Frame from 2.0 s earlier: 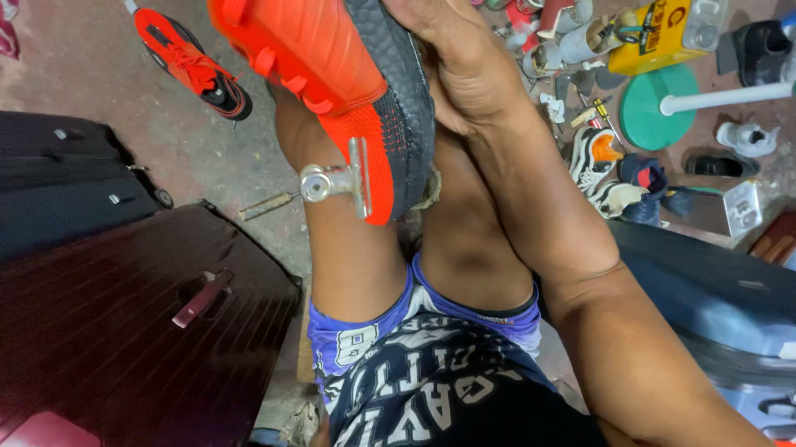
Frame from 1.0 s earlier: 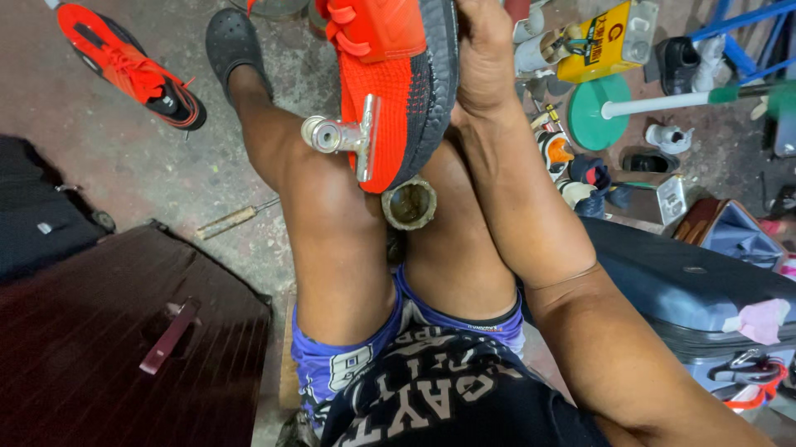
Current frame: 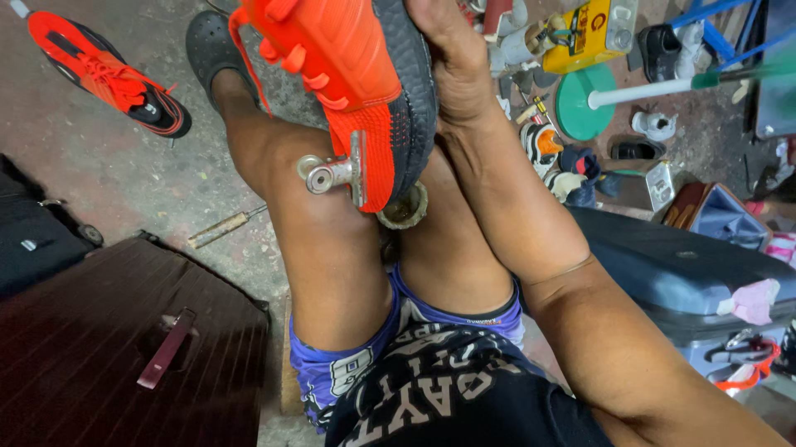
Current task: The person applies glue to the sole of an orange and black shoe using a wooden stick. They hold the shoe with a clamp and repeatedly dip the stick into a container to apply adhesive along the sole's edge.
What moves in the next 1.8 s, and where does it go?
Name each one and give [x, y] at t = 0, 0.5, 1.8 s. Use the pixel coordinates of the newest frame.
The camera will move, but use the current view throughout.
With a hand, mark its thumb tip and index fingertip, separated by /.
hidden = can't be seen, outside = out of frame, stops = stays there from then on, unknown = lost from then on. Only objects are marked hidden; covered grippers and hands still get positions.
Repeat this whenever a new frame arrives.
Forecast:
right hand: [427, 0]/outside [415, 3]/outside [411, 2]/outside

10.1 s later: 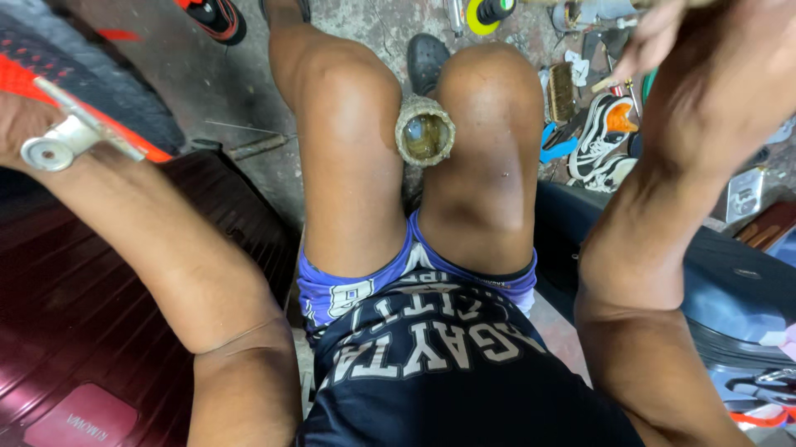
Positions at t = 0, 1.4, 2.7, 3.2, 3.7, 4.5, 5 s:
orange and black shoe with metal clamp: [44, 68] [161, 75] [243, 69] [241, 53] [280, 63] [220, 67] [232, 68]
wooden glue stick: hidden hidden [450, 80] [450, 80] [450, 80] [421, 72] [434, 89]
left hand: outside [70, 77]/[163, 7] [155, 47]/[246, 5] [152, 55]/[243, 7] [151, 69]/outside [156, 113]/[191, 64] [192, 124]/[234, 94]
right hand: [640, 65]/[645, 62] [446, 140]/[442, 124] [712, 238]/[731, 229] [732, 253]/[756, 242] [674, 171]/[696, 141] [415, 79]/[421, 68] [433, 94]/[436, 95]

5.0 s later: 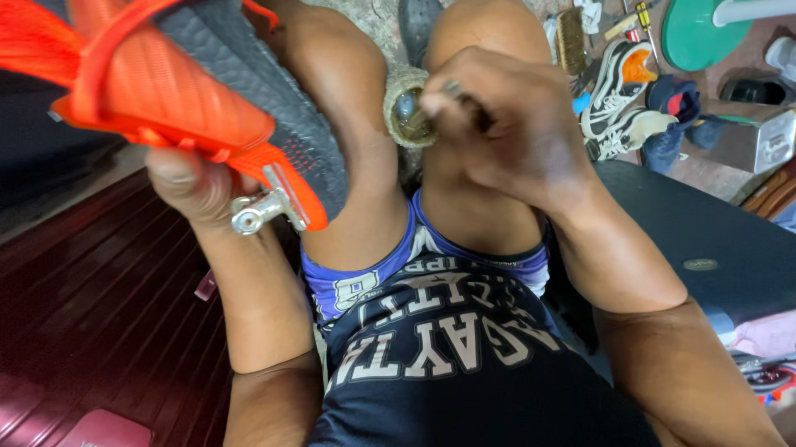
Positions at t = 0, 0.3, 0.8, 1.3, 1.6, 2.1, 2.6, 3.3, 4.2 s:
orange and black shoe with metal clamp: [199, 87] [233, 89] [231, 72] [257, 78] [256, 77] [262, 78] [261, 76] [255, 79] [246, 74]
wooden glue stick: [438, 99] [479, 99] [488, 140] [482, 202] [445, 191] [422, 179] [435, 197] [404, 188] [406, 198]
left hand: [163, 162]/[207, 115] [213, 135]/[202, 67] [206, 115]/[185, 46] [250, 117]/[204, 51] [258, 102]/[191, 34] [256, 97]/[198, 24] [242, 113]/[202, 48] [236, 121]/[219, 67] [220, 118]/[217, 66]
right hand: [436, 101]/[440, 102] [508, 67]/[494, 79] [527, 107]/[509, 121] [504, 236]/[519, 212] [446, 214]/[460, 196] [427, 198]/[447, 186] [444, 218]/[458, 199] [413, 203]/[425, 197] [415, 211]/[429, 210]

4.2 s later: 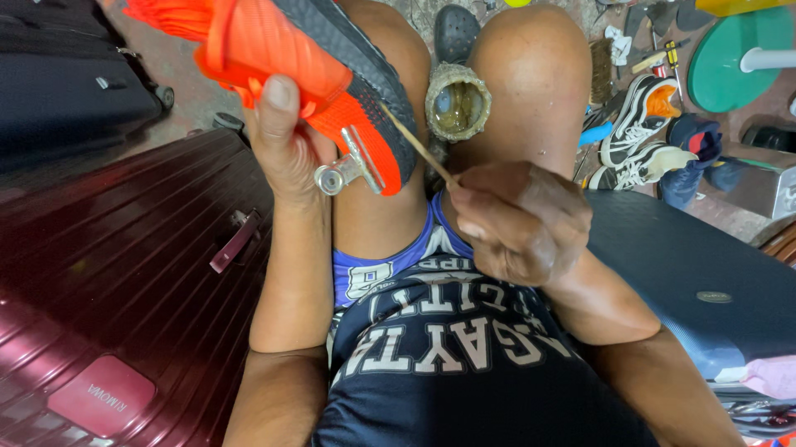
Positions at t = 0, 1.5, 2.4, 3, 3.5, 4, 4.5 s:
orange and black shoe with metal clamp: [305, 52] [313, 64] [259, 74] [254, 74] [278, 57] [298, 63] [289, 59]
wooden glue stick: [450, 181] [444, 172] [598, 127] [491, 108] [565, 130] [452, 153] [445, 171]
left hand: [276, 88]/[277, 42] [281, 105]/[283, 56] [238, 112]/[213, 36] [241, 123]/[221, 30] [255, 91]/[241, 34] [278, 82]/[238, 13] [263, 90]/[257, 33]
right hand: [452, 198]/[470, 195] [452, 180]/[466, 182] [657, 132]/[666, 113] [486, 110]/[490, 111] [637, 148]/[608, 122] [486, 172]/[478, 160] [471, 189]/[471, 179]

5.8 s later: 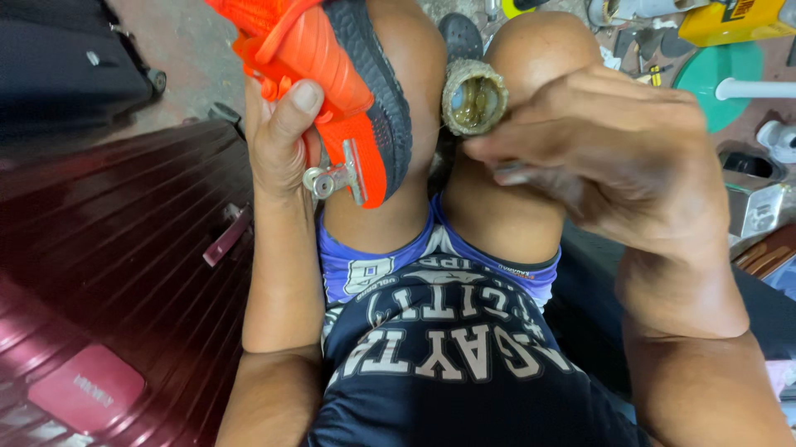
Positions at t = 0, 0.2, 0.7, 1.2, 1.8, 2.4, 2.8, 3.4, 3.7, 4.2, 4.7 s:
orange and black shoe with metal clamp: [330, 68] [340, 69] [334, 67] [338, 62] [340, 61] [344, 66] [332, 67] [266, 46] [262, 40] [290, 46] [304, 45]
wooden glue stick: [510, 168] [476, 102] [470, 67] [461, 65] [469, 87] [471, 98] [496, 96] [648, 104] [526, 97] [509, 93] [573, 115]
left hand: [309, 85]/[294, 17] [313, 81]/[295, 7] [312, 63]/outside [321, 46]/outside [321, 38]/outside [321, 37]/outside [285, 33]/outside [237, 75]/outside [232, 67]/outside [257, 66]/[262, 5] [266, 53]/outside
right hand: [494, 176]/[494, 141] [479, 118]/[464, 75] [432, 97]/[399, 77] [420, 93]/[396, 76] [431, 111]/[402, 100] [443, 133]/[409, 113] [522, 111]/[515, 86] [709, 118]/[641, 84] [506, 89]/[514, 91] [500, 85]/[500, 89] [621, 96]/[586, 111]

